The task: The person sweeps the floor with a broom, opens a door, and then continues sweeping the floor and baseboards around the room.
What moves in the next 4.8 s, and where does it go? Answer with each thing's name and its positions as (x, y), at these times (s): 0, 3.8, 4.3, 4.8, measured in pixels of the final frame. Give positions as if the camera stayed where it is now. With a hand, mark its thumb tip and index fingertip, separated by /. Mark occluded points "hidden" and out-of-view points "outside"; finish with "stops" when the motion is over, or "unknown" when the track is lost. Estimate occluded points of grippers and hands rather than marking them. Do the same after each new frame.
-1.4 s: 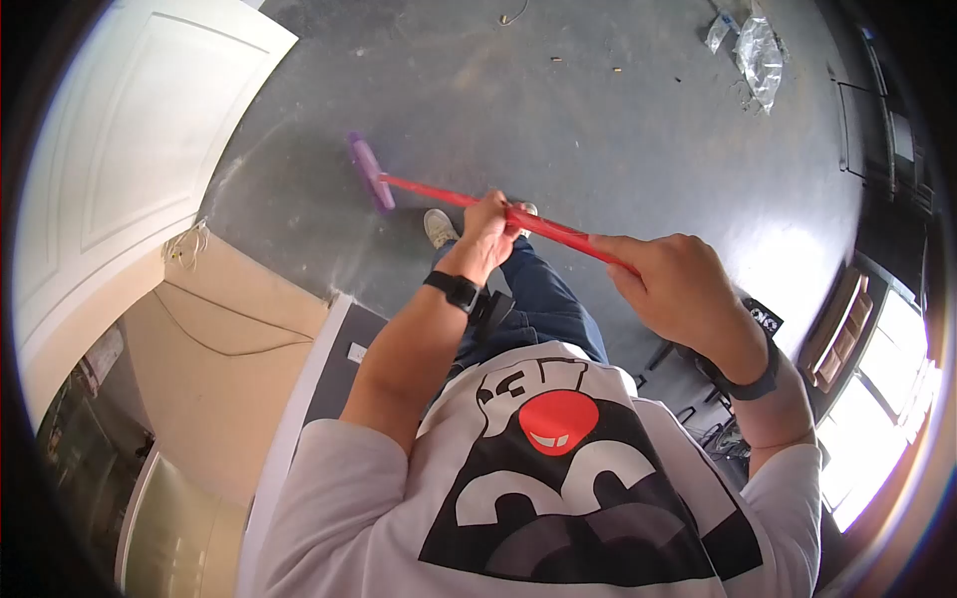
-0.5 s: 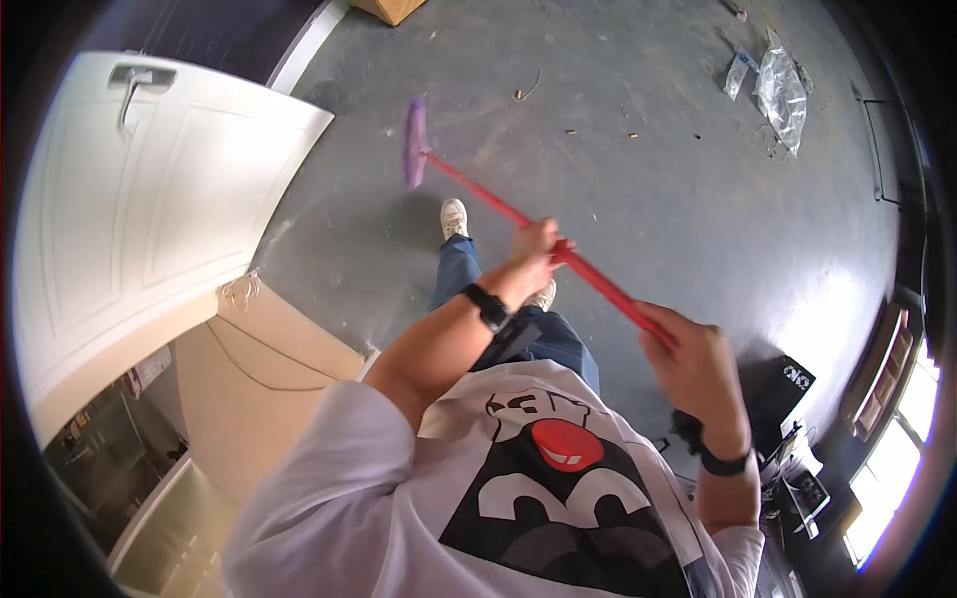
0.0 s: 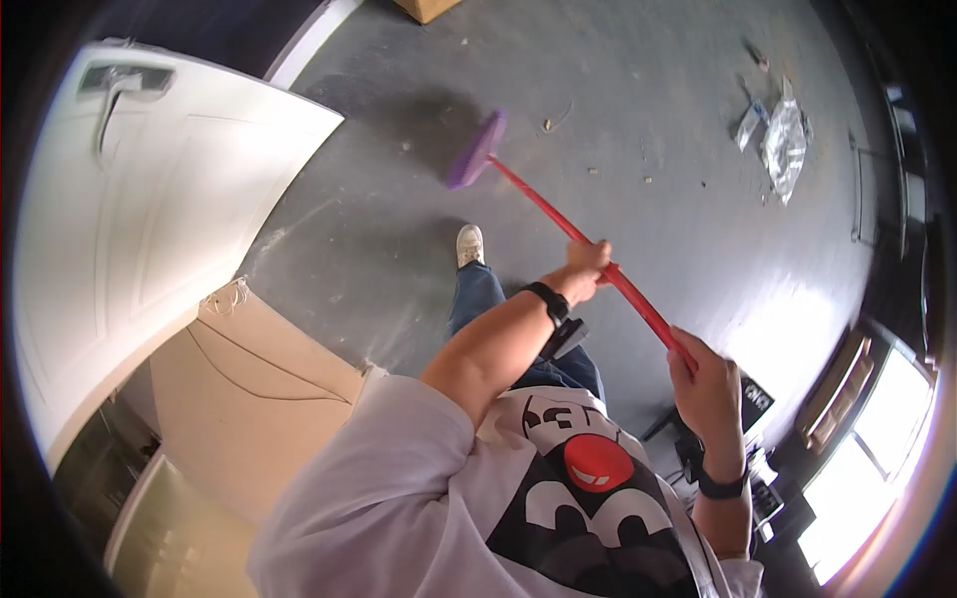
red-handled broom with purple head: (565, 224) hidden hidden (651, 297)
white paneled door: (149, 209) hidden hidden (172, 485)

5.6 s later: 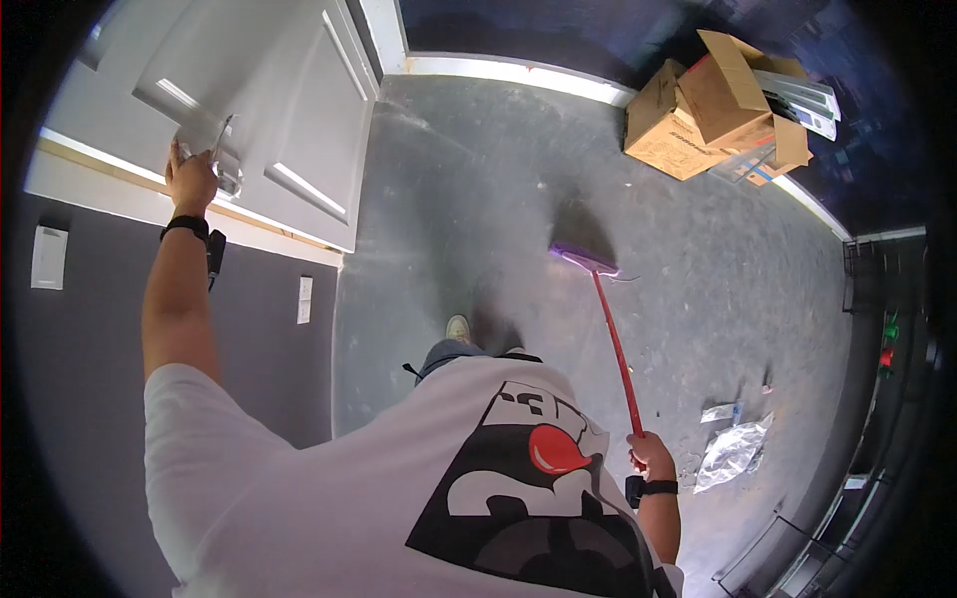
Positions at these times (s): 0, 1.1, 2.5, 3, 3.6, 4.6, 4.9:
red-handled broom with purple head: (618, 347) (523, 158) (473, 54) (531, 58) (440, 29) (405, 34) (409, 48)
white paneled door: (232, 82) (222, 106) (249, 104) stops
left hand: (207, 163)/(209, 154) (195, 171)/(193, 161) (261, 129)/(244, 114) (383, 102)/(371, 106) (458, 49)/(459, 52) (429, 59)/(430, 62) (435, 73)/(438, 72)
right hand: (627, 438)/(628, 444) (613, 221)/(626, 229) (540, 58)/(534, 58) (605, 67)/(604, 67) (472, 18)/(475, 32) (411, 22)/(421, 23) (426, 21)/(439, 27)

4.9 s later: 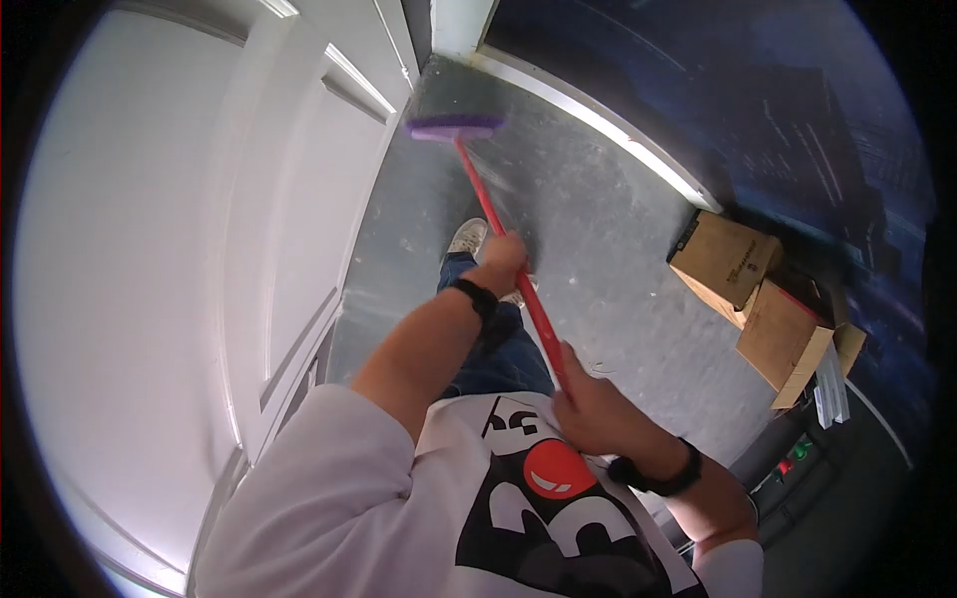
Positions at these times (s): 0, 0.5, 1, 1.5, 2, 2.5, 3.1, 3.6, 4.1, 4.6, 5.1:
red-handled broom with purple head: (493, 218) (492, 193) (508, 204) (509, 273) (514, 291) (500, 393) (432, 403) (444, 444) (509, 401) (443, 437) (526, 395)
left hand: (517, 237)/(522, 243) (518, 206)/(521, 215) (525, 225)/(521, 231) (530, 285)/(528, 291) (538, 304)/(537, 306) (532, 365)/(534, 365) (455, 384)/(464, 386) (463, 413)/(469, 412) (547, 379)/(549, 381) (476, 407)/(477, 408) (571, 379)/(574, 377)
right hand: (560, 390)/(573, 339) (546, 368)/(566, 315) (577, 390)/(591, 339) (611, 441)/(615, 393) (583, 437)/(592, 405) (562, 533)/(575, 509) (523, 503)/(526, 482) (544, 506)/(541, 487) (603, 485)/(605, 469) (546, 504)/(543, 489) (619, 523)/(626, 505)

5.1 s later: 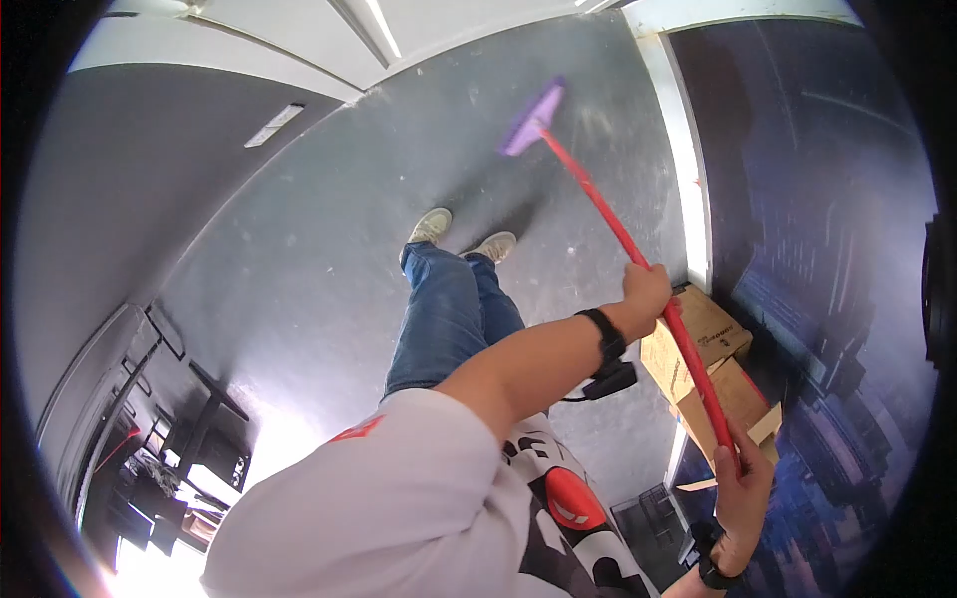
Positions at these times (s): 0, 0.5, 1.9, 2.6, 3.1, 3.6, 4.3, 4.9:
red-handled broom with purple head: (625, 239) (573, 225) (672, 215) (680, 203) (627, 220) (655, 120) (709, 61) (732, 56)
left hand: (653, 268)/(647, 273) (599, 259)/(591, 257) (680, 264)/(666, 262) (691, 258)/(676, 257) (608, 286)/(603, 283) (643, 176)/(640, 180) (688, 92)/(687, 98) (698, 64)/(696, 67)
right hand: (720, 446)/(726, 421) (661, 404)/(663, 386) (704, 399)/(703, 385) (719, 399)/(715, 385) (682, 385)/(681, 371) (679, 259)/(667, 253) (755, 138)/(731, 137) (797, 75)/(776, 69)

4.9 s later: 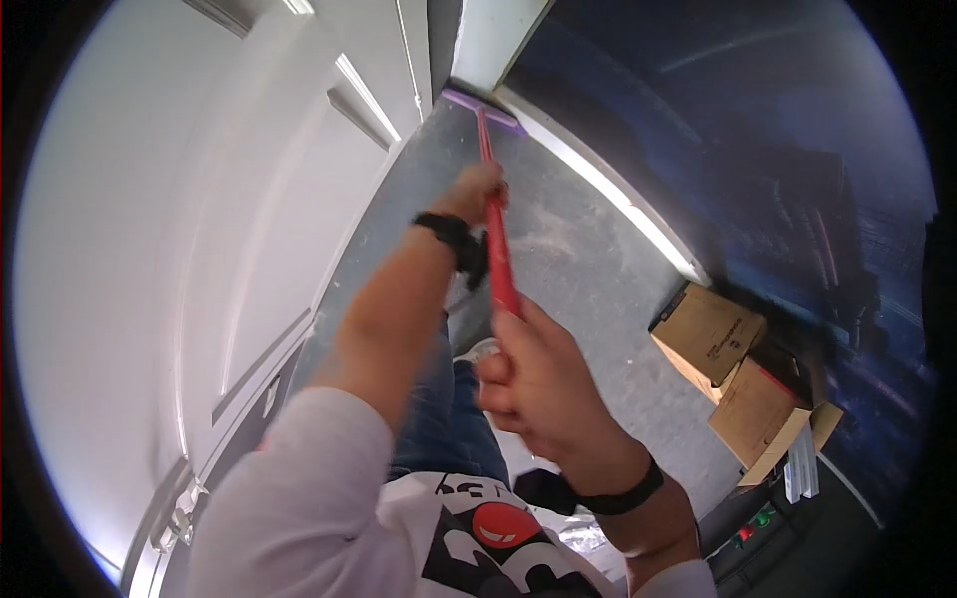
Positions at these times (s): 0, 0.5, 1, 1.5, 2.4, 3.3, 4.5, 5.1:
red-handled broom with purple head: (493, 209) (528, 318) (509, 345) (512, 306) (612, 378) (581, 358) (463, 369) (513, 344)
left hand: (504, 182)/(500, 194) (546, 312)/(551, 323) (520, 355)/(522, 362) (538, 322)/(535, 336) (612, 376)/(615, 390) (596, 360)/(595, 370) (515, 351)/(515, 353) (553, 350)/(550, 352)
right hand: (503, 327)/(487, 312) (605, 505)/(595, 478) (582, 507)/(585, 477) (589, 475)/(595, 443) (660, 510)/(668, 490) (653, 501)/(657, 485) (598, 465)/(600, 443) (616, 479)/(620, 461)

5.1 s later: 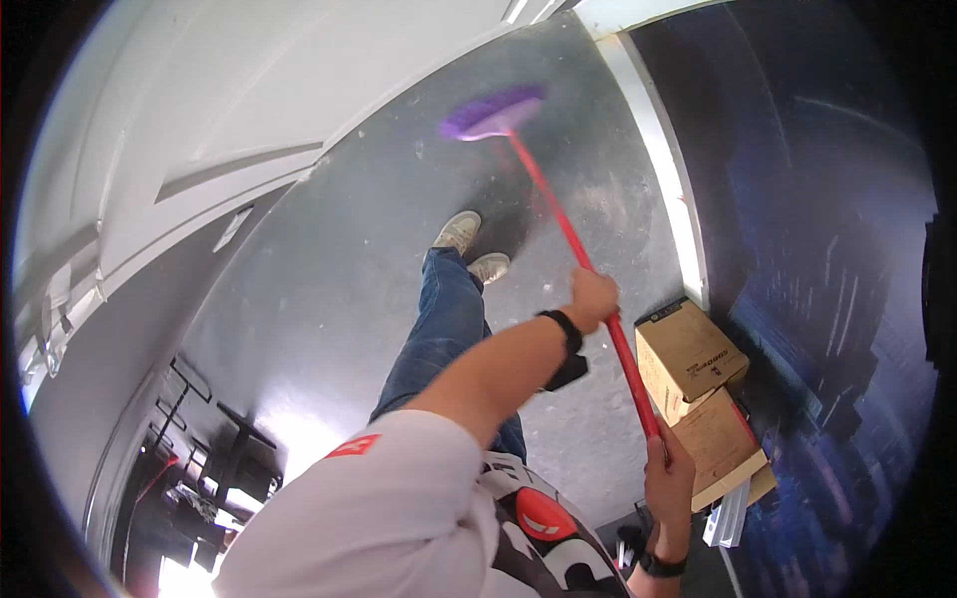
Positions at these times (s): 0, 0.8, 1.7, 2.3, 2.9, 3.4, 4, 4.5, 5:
red-handled broom with purple head: (577, 248) (617, 346) (656, 397) (647, 308) (663, 262) (664, 377) (646, 375) (660, 296) (650, 159)
left hand: (603, 277)/(597, 279) (629, 379)/(615, 371) (648, 406)/(641, 406) (633, 336)/(626, 331) (628, 285)/(625, 291) (657, 417)/(644, 411) (626, 401)/(616, 395) (639, 321)/(629, 314) (629, 174)/(628, 186)
right hand: (653, 437)/(656, 419) (635, 515)/(642, 500) (657, 535)/(666, 521) (640, 459)/(640, 445) (683, 414)/(681, 402) (650, 540)/(647, 529) (641, 513)/(640, 502) (642, 474)/(643, 445) (680, 329)/(669, 315)

